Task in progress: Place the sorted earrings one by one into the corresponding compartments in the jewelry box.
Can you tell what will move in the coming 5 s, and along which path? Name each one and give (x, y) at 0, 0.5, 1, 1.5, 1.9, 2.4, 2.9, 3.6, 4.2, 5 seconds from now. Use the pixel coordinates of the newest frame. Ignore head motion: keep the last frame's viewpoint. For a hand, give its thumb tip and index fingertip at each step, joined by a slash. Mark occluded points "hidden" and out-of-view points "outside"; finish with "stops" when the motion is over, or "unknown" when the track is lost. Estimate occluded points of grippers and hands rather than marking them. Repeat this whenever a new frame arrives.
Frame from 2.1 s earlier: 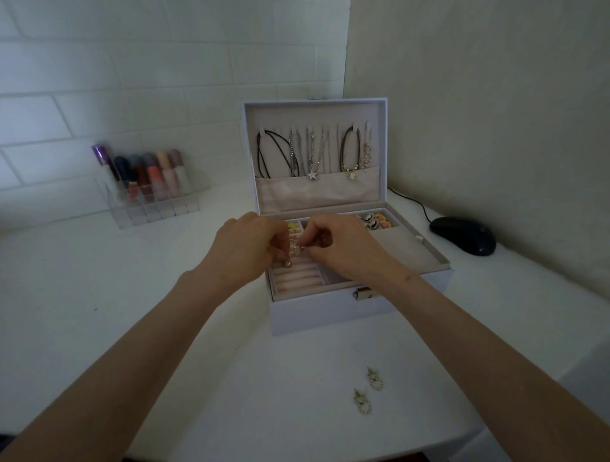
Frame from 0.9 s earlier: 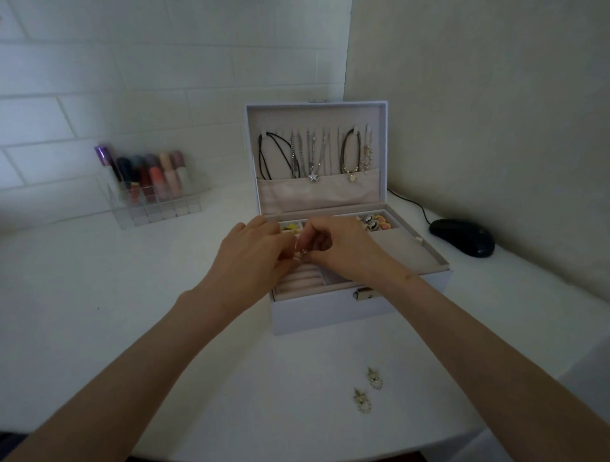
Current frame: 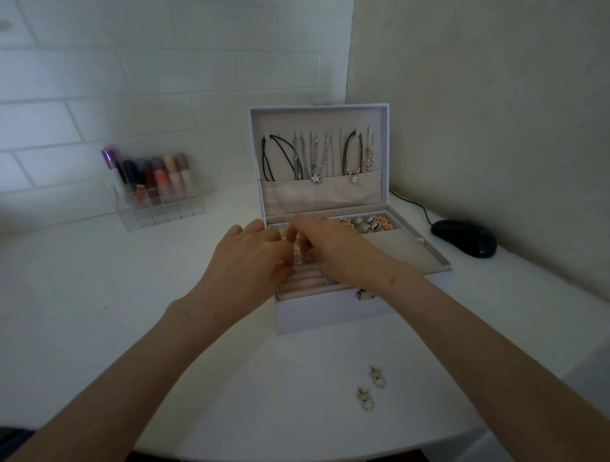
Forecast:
square gem earring: hidden (287, 270) (287, 270) (287, 270) (287, 270) (287, 270) (287, 270) (287, 270) (289, 262) (292, 251)
left hand: (282, 278)/(284, 270) (284, 249)/(293, 244) (274, 249)/(285, 245) (273, 255)/(287, 250) (283, 253)/(296, 245) (284, 267)/(299, 250) (287, 263)/(298, 245) (284, 260)/(285, 252) (303, 260)/(296, 251) (293, 252)/(290, 246)
right hand: (314, 255)/(289, 242) (312, 258)/(296, 251) (301, 260)/(292, 258) (325, 257)/(305, 250) (304, 270)/(311, 259) (309, 262)/(309, 256) (306, 253)/(318, 268) (332, 253)/(303, 258) (303, 242)/(296, 241) (296, 255)/(293, 251)

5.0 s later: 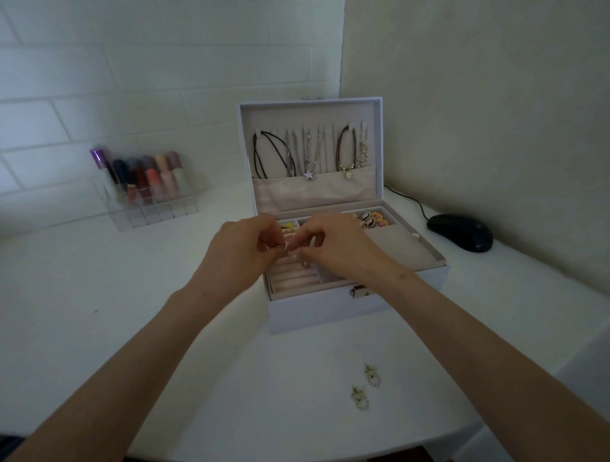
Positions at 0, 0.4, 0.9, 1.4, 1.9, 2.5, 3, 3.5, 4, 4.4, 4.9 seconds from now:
square gem earring: (285, 250) hidden hidden hidden (281, 266) hidden hidden hidden (286, 268) stops
gold and pearl drop earring: (359, 398) (359, 398) (359, 398) (359, 398) (359, 398) (359, 398) (359, 398) (359, 398) (359, 398) (359, 398) (351, 381)
left hand: (286, 250)/(283, 244) (285, 254)/(284, 248) (283, 261)/(284, 256) (288, 259)/(284, 258) (283, 254)/(285, 252) (291, 262)/(288, 251) (292, 263)/(286, 245) (288, 254)/(286, 254) (289, 248)/(287, 240) (311, 298)/(303, 299) (376, 409)/(363, 386)
right hand: (289, 254)/(286, 249) (280, 256)/(280, 251) (289, 257)/(288, 255) (297, 253)/(283, 258) (309, 253)/(295, 250) (301, 260)/(289, 253) (311, 254)/(296, 258) (321, 246)/(302, 248) (338, 247)/(325, 248) (366, 288)/(354, 288) (362, 375)/(360, 367)

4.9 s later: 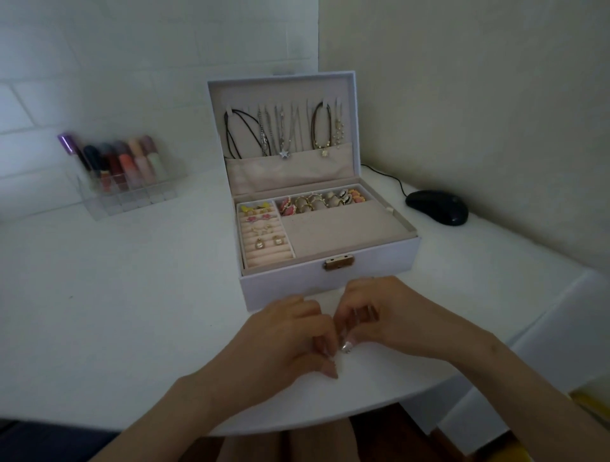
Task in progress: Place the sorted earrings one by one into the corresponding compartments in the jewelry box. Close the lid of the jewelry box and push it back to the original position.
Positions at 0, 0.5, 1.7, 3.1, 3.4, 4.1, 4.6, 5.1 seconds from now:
gold and pearl drop earring: (323, 348) (315, 332) (267, 259) (266, 263) (267, 262) (266, 261) (266, 261) hidden
gold and pearl drop earring: (344, 347) (323, 322) (282, 256) (284, 256) (284, 256) (285, 256) (285, 256) hidden
left hand: (345, 372)/(334, 353) (319, 333)/(314, 324) (265, 249)/(268, 248) (255, 253)/(265, 252) (258, 248)/(268, 247) (217, 160)/(227, 174) (202, 154)/(220, 165) (231, 173)/(259, 192)
right hand: (334, 344)/(331, 336) (320, 316)/(319, 315) (272, 249)/(273, 246) (301, 240)/(277, 244) (301, 239)/(277, 243) (375, 145)/(374, 156) (407, 118)/(367, 151) (386, 180)/(371, 200)

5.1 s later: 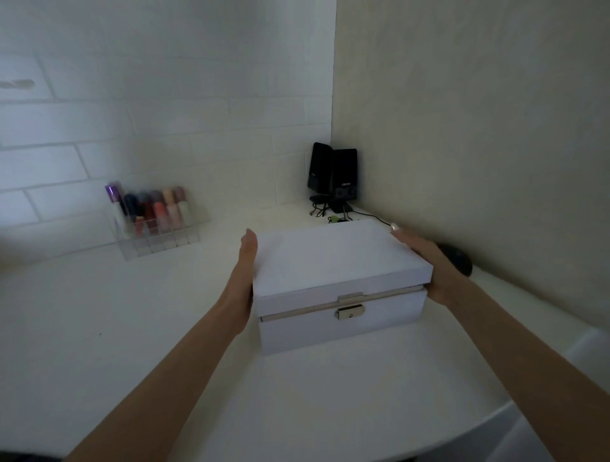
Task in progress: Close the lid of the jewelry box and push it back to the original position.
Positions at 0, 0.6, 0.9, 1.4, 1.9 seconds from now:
white jewelry box with hinged lid: (338, 278) (339, 281) (338, 282) (296, 225) (252, 207)
left hand: (256, 227)/(278, 241) (273, 249)/(254, 242) (282, 276)/(276, 266) (257, 216)/(250, 216) (237, 226)/(219, 200)
right hand: (393, 235)/(379, 253) (386, 243)/(376, 240) (397, 263)/(382, 260) (343, 214)/(334, 205) (285, 209)/(284, 196)

